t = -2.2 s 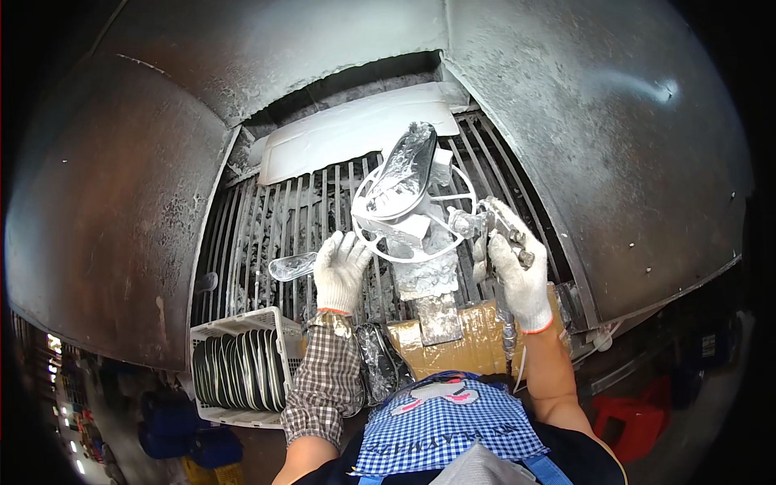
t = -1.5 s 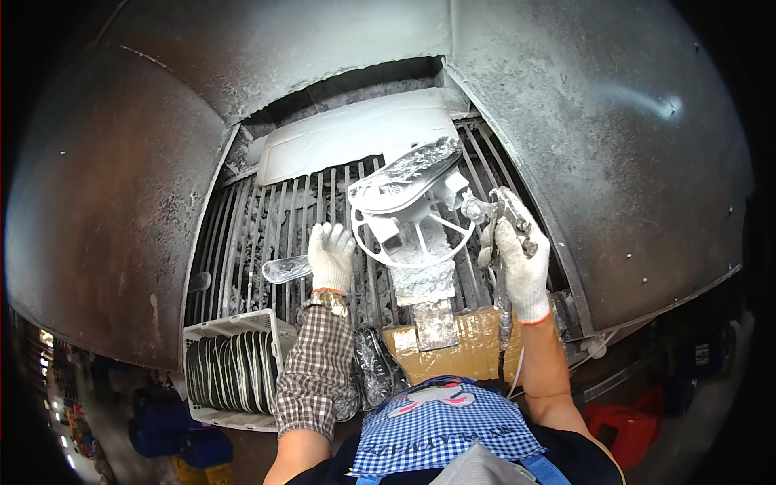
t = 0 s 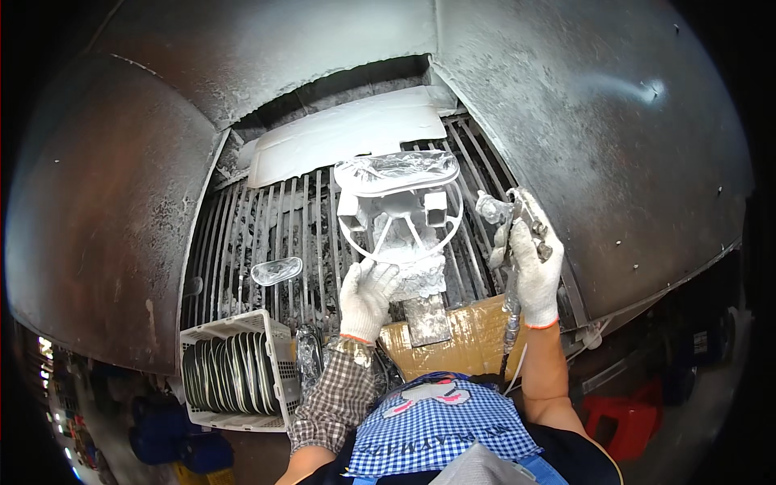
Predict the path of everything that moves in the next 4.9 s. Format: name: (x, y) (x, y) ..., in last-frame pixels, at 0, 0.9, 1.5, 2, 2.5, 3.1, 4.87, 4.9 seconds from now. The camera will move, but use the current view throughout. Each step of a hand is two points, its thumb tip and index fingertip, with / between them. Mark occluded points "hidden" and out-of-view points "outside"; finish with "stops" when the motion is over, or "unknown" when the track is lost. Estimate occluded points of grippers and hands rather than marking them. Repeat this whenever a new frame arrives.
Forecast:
metal paint spray gun: (515, 216) (538, 240) (516, 245) (474, 229) (482, 208) (510, 251) (515, 285) (515, 286)
left hand: (351, 265)/(378, 255) (367, 264)/(386, 263) (340, 261)/(368, 253) (312, 246)/(337, 238) (313, 238)/(336, 232) (360, 256)/(382, 251) (390, 189)/(394, 187) (390, 189)/(394, 187)
right hand: (516, 221)/(515, 193) (538, 250)/(536, 219) (520, 255)/(514, 223) (474, 240)/(470, 208) (474, 218)/(479, 185) (511, 260)/(510, 231) (514, 293)/(515, 265) (515, 293)/(516, 267)

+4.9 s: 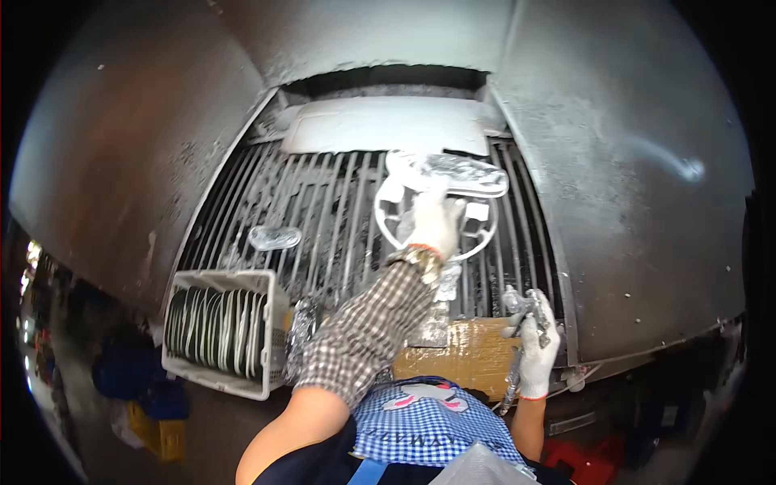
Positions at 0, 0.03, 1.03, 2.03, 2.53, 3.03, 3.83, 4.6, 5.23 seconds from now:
metal paint spray gun: (530, 309) (529, 310) (503, 332) (495, 336) (496, 338) (496, 340) (485, 329) (451, 338) (465, 345)
film-wrapped shoe sole: (449, 173) (450, 175) (358, 275) (324, 256) stops
film-wrapped shoe sole: (370, 350) (370, 350) (370, 350) (365, 354) (398, 315) (441, 296) (471, 305) (467, 298) (492, 267)
left hand: (436, 188)/(438, 189) (436, 189)/(438, 189) (355, 281)/(356, 274) (364, 328)/(355, 310) (364, 300)/(362, 283) (393, 300)/(402, 301) (428, 313)/(439, 306) (427, 307)/(439, 300) (442, 258)/(439, 235)
right hand: (529, 316)/(533, 291) (528, 317)/(533, 293) (497, 333)/(501, 317) (490, 337)/(495, 320) (490, 342)/(497, 323) (485, 345)/(495, 324) (473, 335)/(488, 306) (444, 347)/(451, 314) (456, 355)/(459, 330)

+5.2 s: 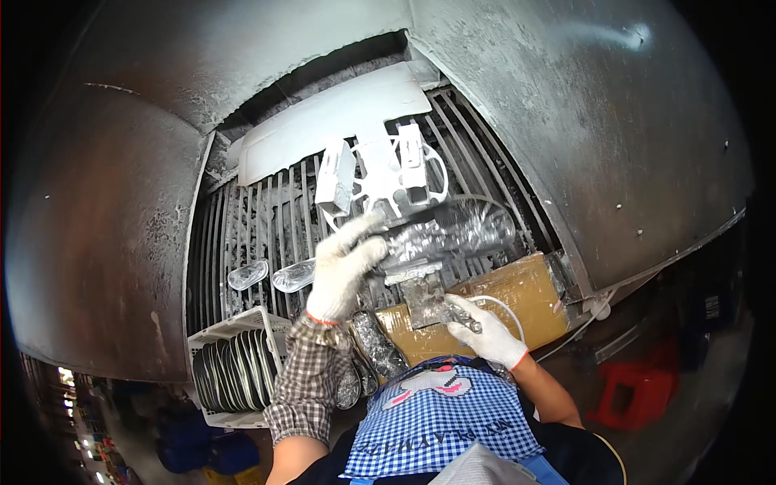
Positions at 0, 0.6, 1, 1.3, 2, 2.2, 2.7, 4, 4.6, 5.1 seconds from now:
metal paint spray gun: (458, 314) (478, 302) (478, 301) (477, 300) (491, 286) (492, 271) (417, 247) (445, 203) (467, 196) (479, 174)
film-wrapped shoe sole: (439, 234) (372, 151) (378, 151) (374, 152) stops
left hand: (383, 244)/(378, 219) (315, 150)/(317, 139) (322, 150)/(314, 141) (323, 152)/(315, 146) (335, 238)/(347, 238) (348, 240)/(358, 236) (421, 248)/(419, 234) (400, 233)/(410, 222) (398, 235)/(410, 226) (389, 239)/(401, 229)
right hand: (451, 329)/(449, 300) (472, 314)/(474, 286) unknown

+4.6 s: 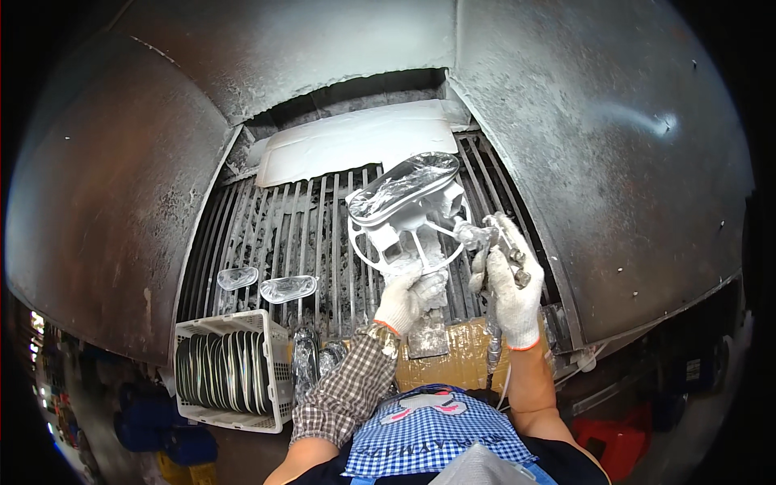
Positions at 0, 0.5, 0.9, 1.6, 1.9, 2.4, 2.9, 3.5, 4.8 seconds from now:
metal paint spray gun: (497, 242) (510, 225) (523, 226) (539, 238) (531, 252) (527, 252) (496, 257) (492, 230) (539, 226)
left hand: (415, 267)/(427, 260) (407, 269)/(418, 262) (389, 272)/(401, 265) (353, 267)/(364, 262) (365, 272)/(375, 267) (378, 274)/(394, 265) (346, 267)/(366, 258) (323, 250)/(343, 246) (335, 242)/(347, 250)
right hand: (491, 252)/(496, 221) (507, 230)/(510, 205) (519, 235)/(523, 207) (536, 245)/(537, 218) (533, 260)/(534, 230) (527, 266)/(525, 233) (497, 270)/(494, 235) (494, 238)/(491, 211) (534, 234)/(538, 207)

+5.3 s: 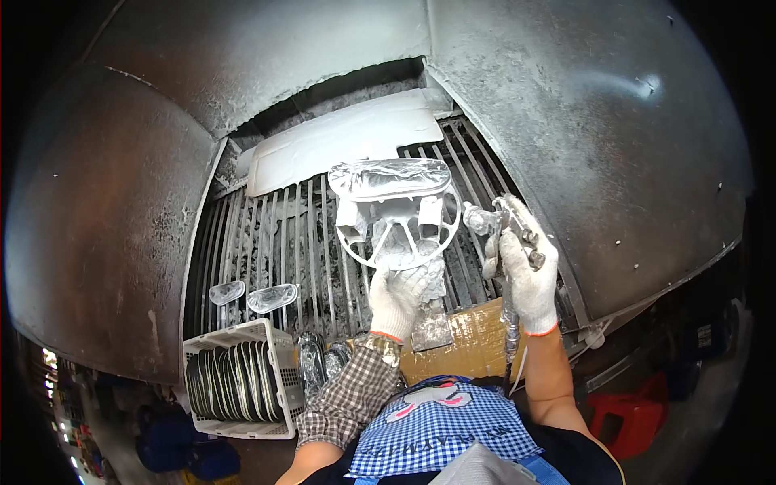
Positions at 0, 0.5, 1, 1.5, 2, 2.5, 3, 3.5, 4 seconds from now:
metal paint spray gun: (502, 223) (519, 238) (519, 245) (495, 247) (472, 216) (483, 231) (494, 263) (517, 306) (510, 315)
film-wrapped shoe sole: (390, 178) (392, 179) (392, 181) (384, 184) (382, 184) (386, 180) (386, 179) (387, 178) (323, 201)
left hand: (380, 264)/(402, 257) (359, 267)/(383, 261) (328, 265)/(348, 260) (315, 257)/(332, 252) (347, 274)/(370, 268) (347, 271)/(371, 259) (369, 272)/(378, 266) (387, 184)/(396, 187) (312, 208)/(319, 192)
right hand: (503, 236)/(503, 203) (522, 246)/(522, 212) (522, 254)/(519, 220) (495, 261)/(492, 224) (470, 229)/(470, 198) (479, 246)/(484, 208) (492, 277)/(495, 244) (513, 316)/(523, 290) (502, 329)/(507, 310)

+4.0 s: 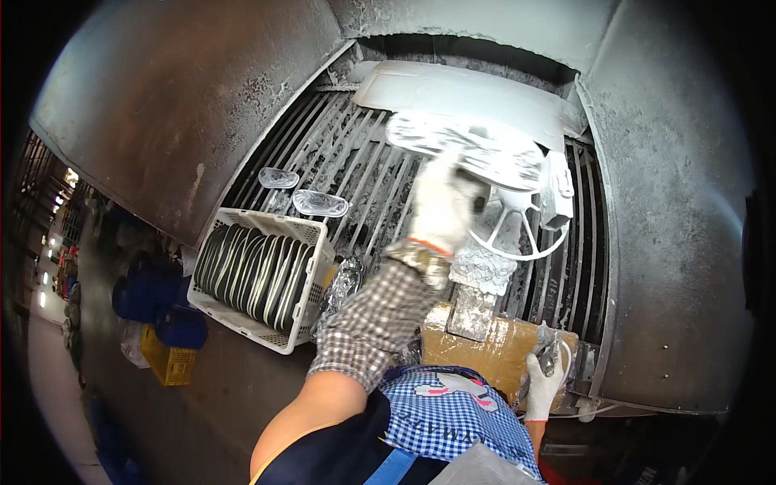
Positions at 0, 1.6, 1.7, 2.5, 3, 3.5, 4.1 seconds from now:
metal paint spray gun: (547, 348) (536, 346) (536, 346) (531, 344) (515, 335) (515, 336) (550, 355)
film-wrapped shoe sole: (466, 148) (400, 214) stops
film-wrapped shoe sole: hidden (406, 332) (405, 331) (522, 297) (549, 311) (550, 308) (593, 221)
left hand: (458, 148)/(466, 137) (408, 300)/(407, 282) (404, 306)/(402, 285) (453, 289)/(473, 268) (478, 310)/(504, 300) (472, 311)/(503, 299) (487, 175)/(476, 146)
right hand: (534, 356)/(547, 342) (524, 353)/(531, 340) (524, 353)/(532, 340) (519, 351)/(539, 322) (501, 343)/(524, 309) (499, 343)/(526, 308) (542, 357)/(558, 340)

